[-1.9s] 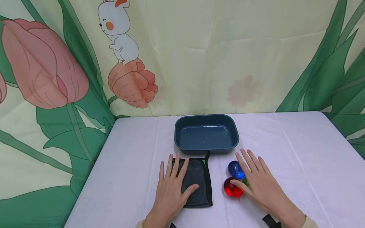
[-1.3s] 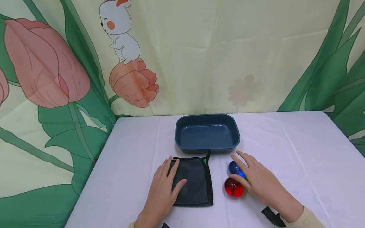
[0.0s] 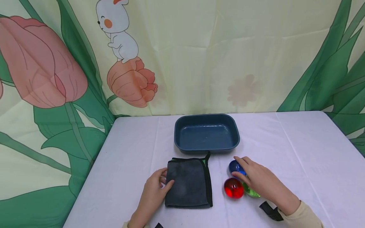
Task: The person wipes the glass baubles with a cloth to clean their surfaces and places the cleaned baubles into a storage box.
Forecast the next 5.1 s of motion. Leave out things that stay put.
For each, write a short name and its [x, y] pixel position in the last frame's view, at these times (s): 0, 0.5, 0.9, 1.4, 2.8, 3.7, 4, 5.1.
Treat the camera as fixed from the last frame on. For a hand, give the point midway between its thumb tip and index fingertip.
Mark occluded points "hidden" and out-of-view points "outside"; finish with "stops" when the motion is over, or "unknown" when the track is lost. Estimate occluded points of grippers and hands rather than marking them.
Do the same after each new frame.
dark gray cloth: [189, 182] [189, 182] [189, 182] [190, 183] [195, 181] [199, 183] [200, 182] [201, 181]
blue glass bauble: [237, 168] [237, 168] [237, 167] [238, 164] [217, 165] [208, 167] stops
left hand: [172, 176] [173, 178] [173, 179] [175, 178] [187, 170] [192, 166] [196, 172] [205, 170]
right hand: [235, 169] [235, 169] [236, 168] [236, 165] [216, 165] [206, 169] stops

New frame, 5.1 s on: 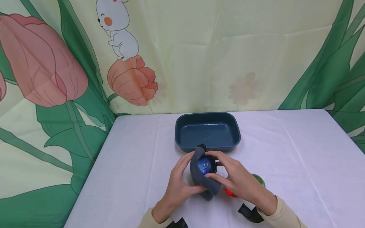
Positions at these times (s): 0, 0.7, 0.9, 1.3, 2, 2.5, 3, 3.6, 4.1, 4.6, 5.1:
right hand: [206, 166] [209, 167] [211, 167] [210, 165] [213, 165] stops

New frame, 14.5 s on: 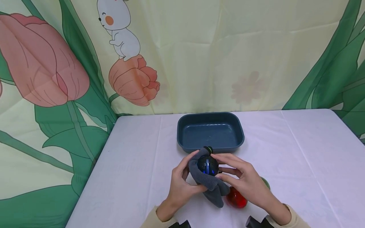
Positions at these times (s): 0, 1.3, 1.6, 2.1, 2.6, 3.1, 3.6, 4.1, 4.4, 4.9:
red glass bauble: [237, 197] [235, 204] stops

